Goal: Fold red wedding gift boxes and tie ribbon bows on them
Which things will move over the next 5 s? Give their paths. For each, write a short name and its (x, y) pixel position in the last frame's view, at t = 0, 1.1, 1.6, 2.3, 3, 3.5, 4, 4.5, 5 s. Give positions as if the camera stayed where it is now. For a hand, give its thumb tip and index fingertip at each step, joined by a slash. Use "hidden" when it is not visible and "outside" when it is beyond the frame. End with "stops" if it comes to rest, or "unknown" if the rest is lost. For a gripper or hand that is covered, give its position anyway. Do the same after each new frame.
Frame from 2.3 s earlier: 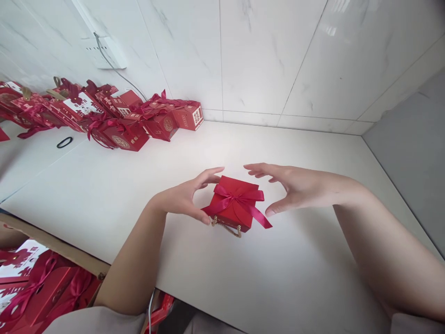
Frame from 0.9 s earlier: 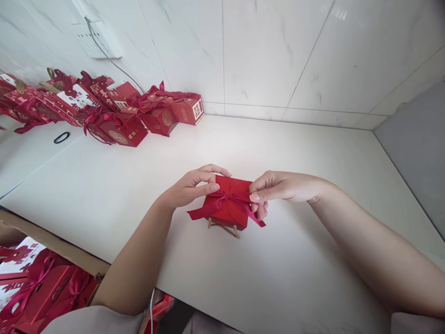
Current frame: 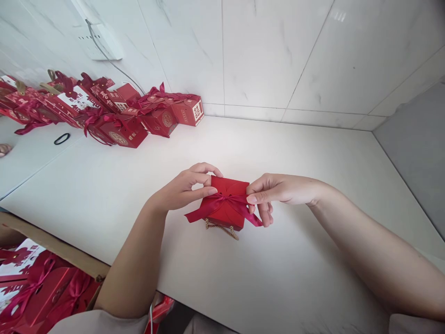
red gift box with gold rope handles: (225, 203) (227, 178) (234, 168) (251, 158) (243, 151) (244, 150) (241, 153) (243, 147) (238, 143)
left hand: (216, 189)/(206, 200) (220, 194)/(217, 156) (228, 187)/(219, 148) (232, 180)/(232, 148) (234, 163)/(234, 146) (234, 160)/(232, 141) (225, 149)/(228, 146) (235, 153)/(234, 145) (227, 146)/(234, 149)
right hand: (247, 202)/(256, 213) (254, 157)/(250, 155) (239, 183)/(249, 142) (247, 174)/(254, 141) (248, 164)/(256, 138) (257, 154)/(251, 144) (251, 162)/(249, 150) (256, 156)/(255, 136) (255, 160)/(259, 135)

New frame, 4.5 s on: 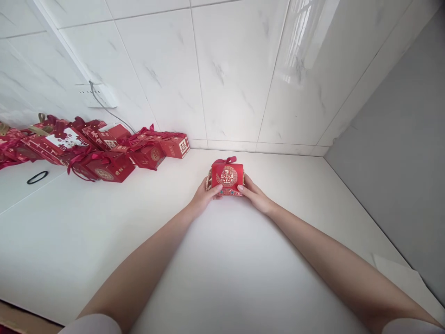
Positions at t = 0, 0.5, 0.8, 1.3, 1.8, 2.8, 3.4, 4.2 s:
red gift box with gold rope handles: (227, 178) (223, 175) (220, 173) (207, 169) (210, 169) (236, 191) (229, 197) (229, 197)
left hand: (220, 184)/(219, 176) (213, 178)/(220, 180) (206, 174)/(219, 181) (196, 172)/(216, 176) (194, 169)/(216, 178) (225, 205)/(227, 177) (194, 175)/(198, 174) (205, 177)/(205, 177)
right hand: (238, 186)/(236, 168) (237, 189)/(240, 167) (245, 181)/(248, 166) (256, 173)/(256, 166) (253, 173)/(252, 169) (257, 172)/(253, 168) (258, 171)/(249, 174) (255, 174)/(251, 189)

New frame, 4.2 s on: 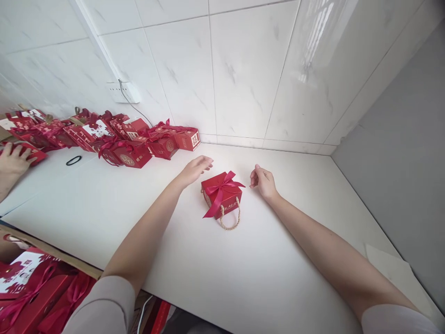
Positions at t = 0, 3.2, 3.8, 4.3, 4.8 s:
red gift box with dark red cord handles: (164, 147) (164, 147) (164, 147) (160, 146) (181, 151)
right hand: (257, 163)/(253, 178) (247, 175)/(248, 185) (239, 178)/(243, 189) (240, 178)/(243, 188) (243, 171)/(242, 184)

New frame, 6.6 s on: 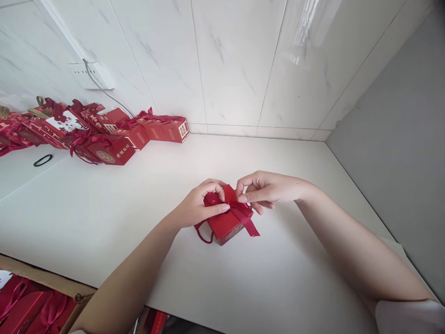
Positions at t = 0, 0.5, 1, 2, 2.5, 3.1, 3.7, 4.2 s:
red gift box with dark red cord handles: (227, 217) (227, 219) (230, 222) (230, 219) (222, 208) (219, 207) stops
left hand: (230, 207)/(223, 203) (230, 209)/(226, 208) (231, 213)/(227, 212) (218, 206)/(216, 204) (212, 185)/(205, 194) (194, 175)/(197, 185) (196, 178)/(197, 185) (199, 181)/(201, 187)
right hand: (242, 204)/(246, 207) (242, 207)/(251, 211) (244, 214)/(251, 217) (233, 193)/(234, 192) (232, 182)/(228, 175) (232, 167)/(224, 176) (227, 175)/(223, 179) (227, 171)/(224, 178)

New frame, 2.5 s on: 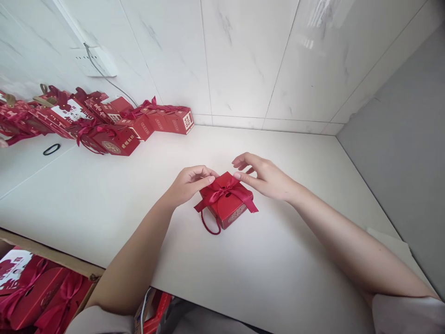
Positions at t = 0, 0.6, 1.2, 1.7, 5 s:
left hand: (216, 179)/(210, 187) (198, 167)/(201, 178) (200, 170)/(201, 178) (203, 174)/(204, 180) unknown
right hand: (237, 176)/(233, 169) (237, 161)/(228, 169) (231, 169)/(227, 173) (232, 164)/(228, 171) unknown

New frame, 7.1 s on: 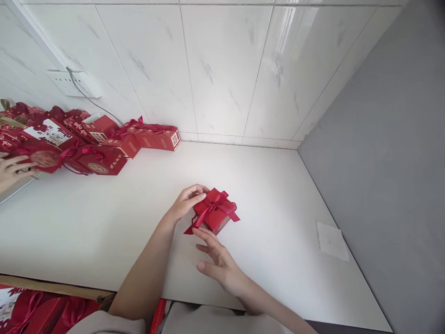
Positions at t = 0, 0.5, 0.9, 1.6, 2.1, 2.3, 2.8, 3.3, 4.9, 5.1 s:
red gift box with dark red cord handles: (215, 211) (215, 212) (216, 212) (217, 211) (215, 213) (215, 213) (226, 194) (222, 178) (223, 177) (225, 176)
left hand: (206, 194)/(201, 200) (207, 191)/(204, 197) (210, 197)/(210, 198) (217, 205)/(215, 206) (199, 187)/(205, 181) (197, 203)/(204, 193) (206, 187)/(214, 181) (208, 172)/(216, 172) (211, 174)/(217, 170) (212, 173)/(218, 169)
right hand: (197, 265)/(195, 231) (223, 236)/(217, 247) (244, 219)/(241, 223) (234, 222)/(237, 234) (241, 218)/(239, 213) (231, 234)/(233, 196) (232, 198)/(237, 180) (235, 185)/(235, 172) (232, 187)/(241, 170) (234, 185)/(240, 170)

